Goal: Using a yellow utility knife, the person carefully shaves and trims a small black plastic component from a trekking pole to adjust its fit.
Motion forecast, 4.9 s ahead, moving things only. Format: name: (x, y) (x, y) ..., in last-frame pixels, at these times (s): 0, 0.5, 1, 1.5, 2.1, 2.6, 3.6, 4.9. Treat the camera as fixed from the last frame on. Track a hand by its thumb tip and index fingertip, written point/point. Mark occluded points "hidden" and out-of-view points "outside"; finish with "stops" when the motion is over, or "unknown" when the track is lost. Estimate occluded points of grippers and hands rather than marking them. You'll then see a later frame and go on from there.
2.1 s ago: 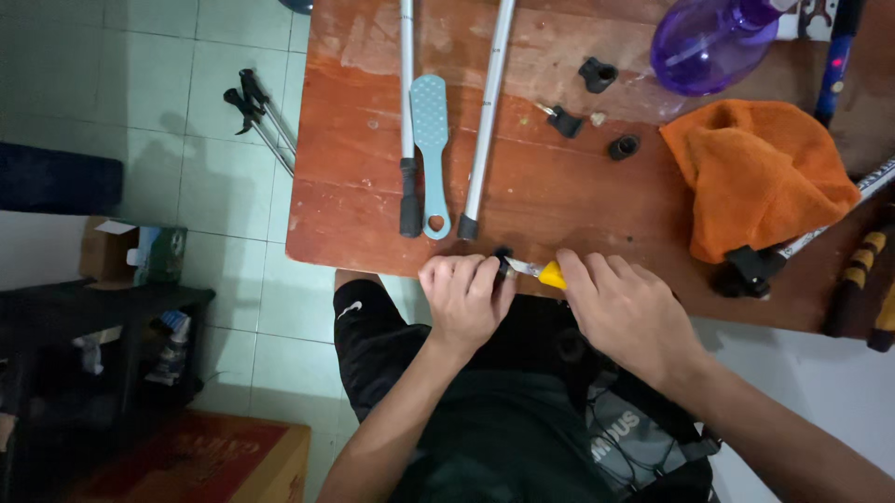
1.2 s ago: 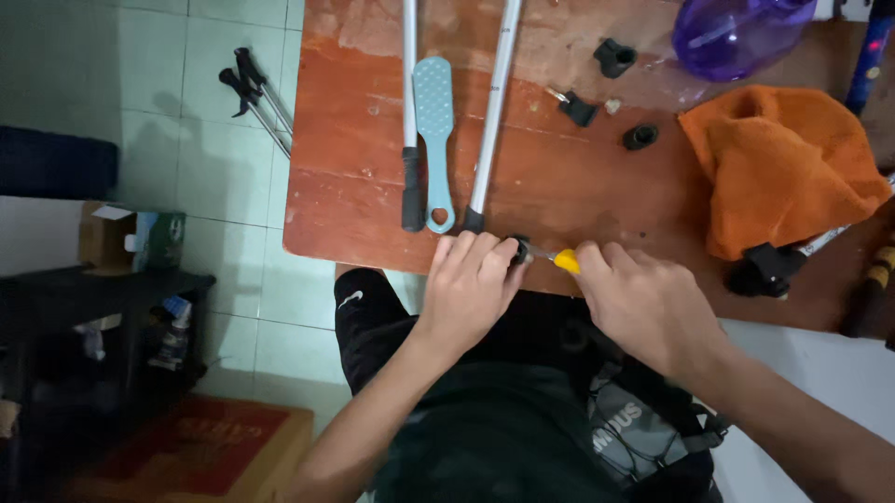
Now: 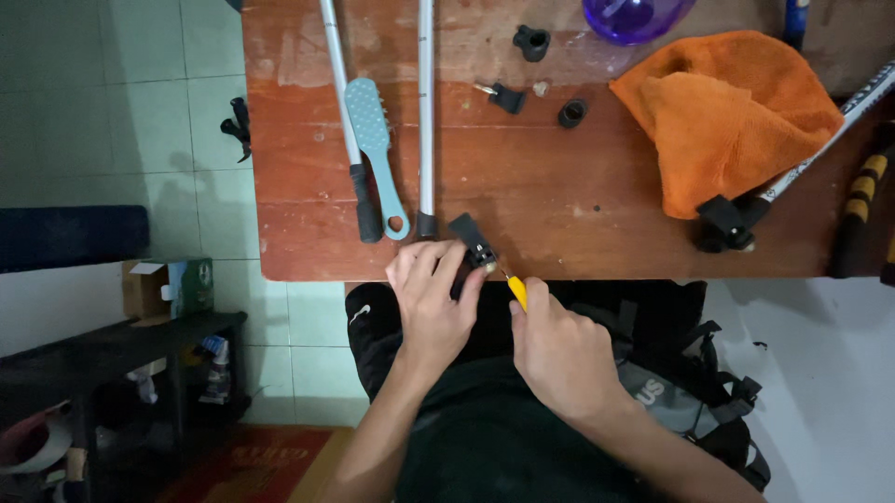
yellow utility knife: (517, 289) (512, 287) (496, 269) (479, 246) (457, 28) (438, 49) (479, 63) (428, 109)
black plastic lever clamp on a pole section: (477, 247) (462, 249) (427, 250) (443, 188) outside (408, 15) (419, 24) (365, 71)
left hand: (479, 264)/(470, 248) (480, 261)/(451, 237) (450, 295)/(449, 210) (424, 197)/(427, 154) outside/(444, 18) (381, 26)/outside (409, 44)/outside (330, 116)/(401, 56)
right hand: (515, 313)/(528, 293) (517, 304)/(497, 228) (492, 282)/(476, 200) (484, 254)/(449, 185) (465, 35)/outside (429, 53)/outside (492, 53)/outside (425, 129)/(396, 37)

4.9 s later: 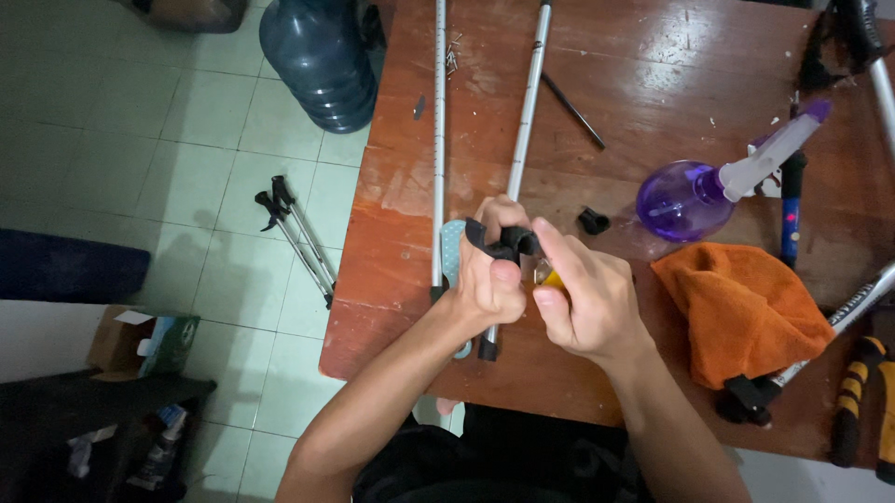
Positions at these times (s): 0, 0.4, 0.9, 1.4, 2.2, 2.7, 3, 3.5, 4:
yellow utility knife: (551, 279) (552, 282) (555, 274) (557, 276) (574, 273) (563, 275) (535, 272) (509, 306) (557, 294)
black plastic lever clamp on a pole section: (509, 243) (510, 248) (513, 245) (515, 244) (532, 248) (516, 251) (472, 263) (438, 316) (402, 416)
left hand: (485, 276)/(528, 232) (492, 281)/(526, 237) (498, 273)/(528, 240) (505, 269)/(532, 239) (505, 261)/(546, 246) (495, 266)/(538, 241) (446, 280)/(495, 250) (413, 347)/(470, 309) (361, 450)/(441, 389)
right hand: (547, 294)/(533, 222) (548, 297)/(531, 228) (549, 286)/(540, 221) (560, 290)/(536, 228) (559, 309)/(569, 251) (557, 300)/(561, 261) (530, 282)/(539, 260) (491, 281)/(512, 298) (515, 283)/(556, 309)

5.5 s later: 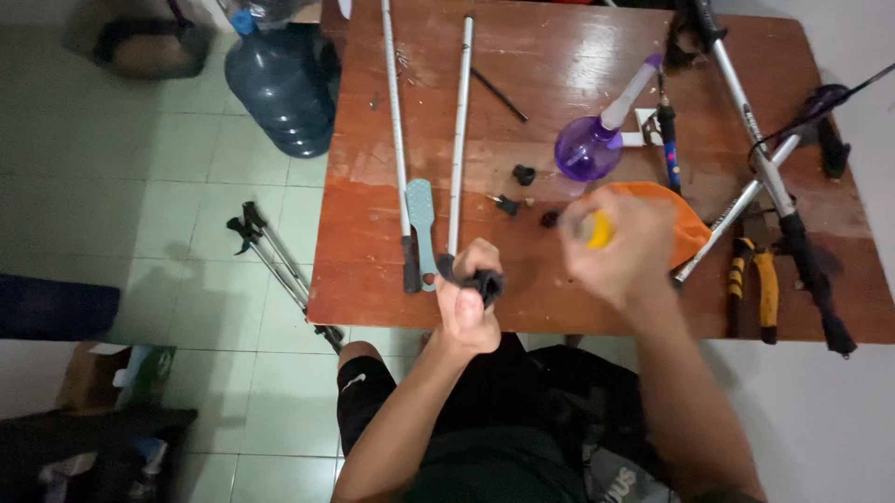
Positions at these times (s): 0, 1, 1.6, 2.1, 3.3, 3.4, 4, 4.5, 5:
yellow utility knife: (598, 229) (562, 271) (547, 277) (535, 279) (547, 280) (547, 279) (548, 280) (556, 280) (548, 265)
black plastic lever clamp on a pole section: (481, 284) (498, 251) (498, 265) (491, 273) (507, 263) (506, 264) (506, 269) (517, 274) (501, 258)
left hand: (457, 289)/(499, 276) (481, 256)/(519, 239) (496, 298)/(510, 253) (501, 304)/(498, 270) (493, 280)/(525, 265) (491, 284)/(521, 264) (512, 302)/(512, 263) (525, 294)/(523, 275) (500, 267)/(519, 273)
right hand: (576, 227)/(589, 222) (507, 263)/(503, 240) (526, 276)/(539, 274) (510, 268)/(530, 275) (526, 280)/(545, 275) (526, 284)/(543, 275) (531, 286)/(546, 278) (538, 272)/(551, 273) (533, 236)/(545, 261)

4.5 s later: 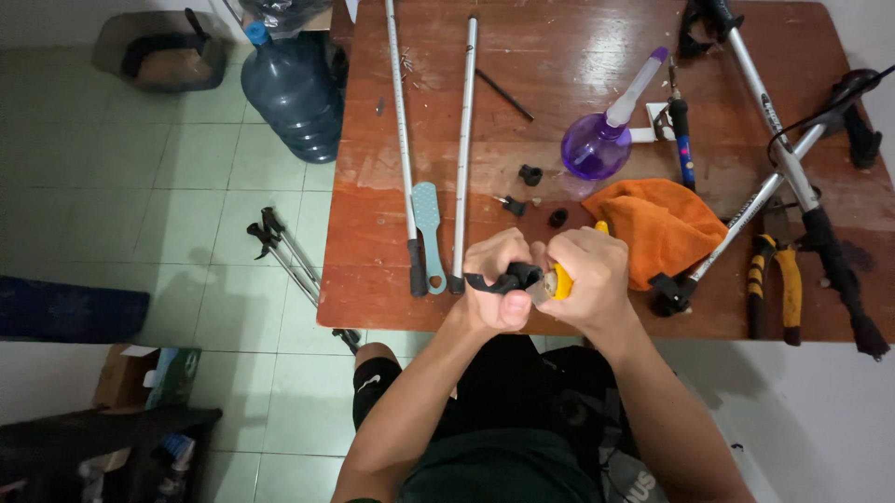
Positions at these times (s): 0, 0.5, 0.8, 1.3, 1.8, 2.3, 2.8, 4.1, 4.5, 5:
yellow utility knife: (559, 282) (551, 267) (548, 258) (547, 266) (542, 269) (611, 240) (579, 269) (563, 241) (554, 256) (563, 254)
black plastic lever clamp on a pole section: (516, 277) (503, 261) (498, 250) (495, 251) (494, 261) (503, 262) (501, 253) (498, 225) (517, 233) (528, 231)
left hand: (523, 297)/(524, 278) (501, 270)/(522, 275) (489, 263)/(518, 259) (484, 264)/(520, 257) (490, 268)/(513, 275) (504, 261)/(517, 278) (501, 257)/(513, 281) (478, 227)/(513, 242) (490, 239)/(538, 243) (499, 240)/(546, 243)
right hand: (542, 274)/(554, 275) (535, 238)/(548, 263) (526, 252)/(549, 264) (518, 272)/(542, 261) (529, 242)/(543, 265) (566, 225)/(591, 253) (518, 272)/(516, 247) (527, 224)/(535, 237) (530, 254)/(549, 252) (545, 249)/(562, 248)

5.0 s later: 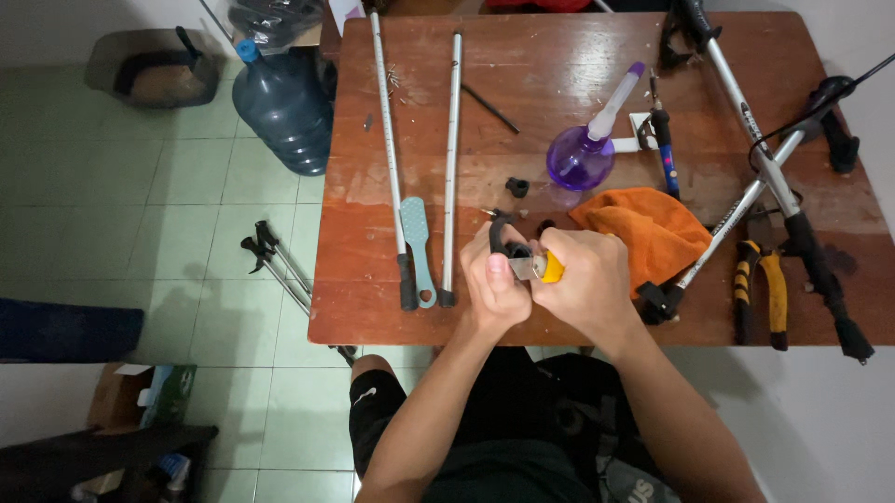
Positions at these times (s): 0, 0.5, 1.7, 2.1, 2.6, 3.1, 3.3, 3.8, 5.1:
yellow utility knife: (550, 267) (545, 271) (550, 291) (548, 288) (614, 236) (582, 284) (579, 279) (578, 269) (548, 263)
black plastic lever clamp on a pole section: (512, 247) (506, 255) (499, 268) (504, 270) (510, 303) (509, 264) (508, 261) (512, 251) (508, 243)
left hand: (483, 258)/(531, 258) (486, 271)/(524, 258) (475, 289)/(515, 271) (496, 302)/(521, 272) (499, 325)/(527, 311) (484, 263)/(523, 266) (481, 259)/(524, 267) (493, 246)/(522, 273) (479, 260)/(527, 249)
right hand: (532, 262)/(549, 261) (523, 268)/(543, 266) (529, 297)/(546, 285) (529, 288)/(543, 283) (594, 219)/(608, 241) (524, 280)/(519, 253) (521, 276)/(516, 252) (520, 267)/(520, 242) (530, 262)/(543, 261)

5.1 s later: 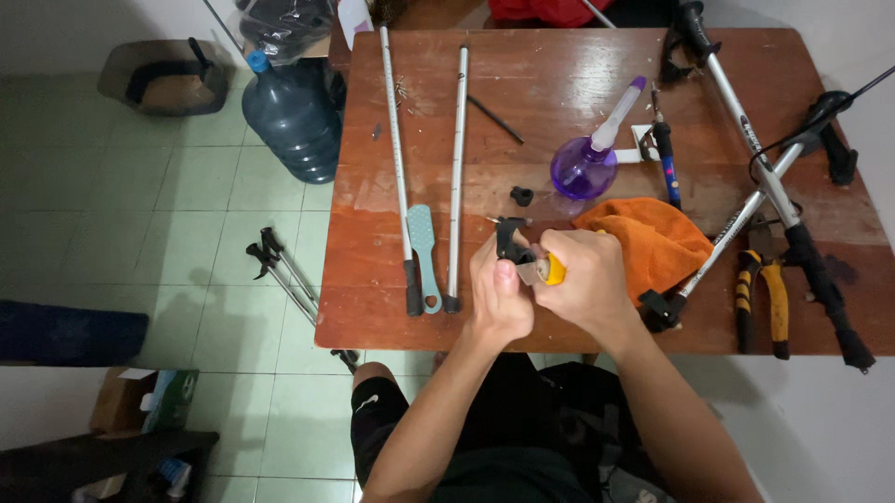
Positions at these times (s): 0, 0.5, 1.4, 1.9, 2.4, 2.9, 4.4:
yellow utility knife: (554, 270) (551, 271) (607, 251) (576, 275) (563, 280) (558, 278) (544, 284)
black plastic lever clamp on a pole section: (515, 249) (511, 257) (501, 264) (502, 249) (521, 267) (516, 266) (503, 274)
left hand: (487, 265)/(533, 255) (490, 273)/(530, 261) (482, 242)/(517, 284) (484, 232)/(520, 275) (515, 284)/(538, 266) (508, 292)/(530, 265) (488, 296)/(519, 273)
right hand: (536, 269)/(549, 267) (527, 263)/(543, 263) (573, 234)/(592, 256) (526, 266)/(528, 263) (541, 274)/(558, 282) (542, 281)/(552, 279) (529, 283)/(542, 281)

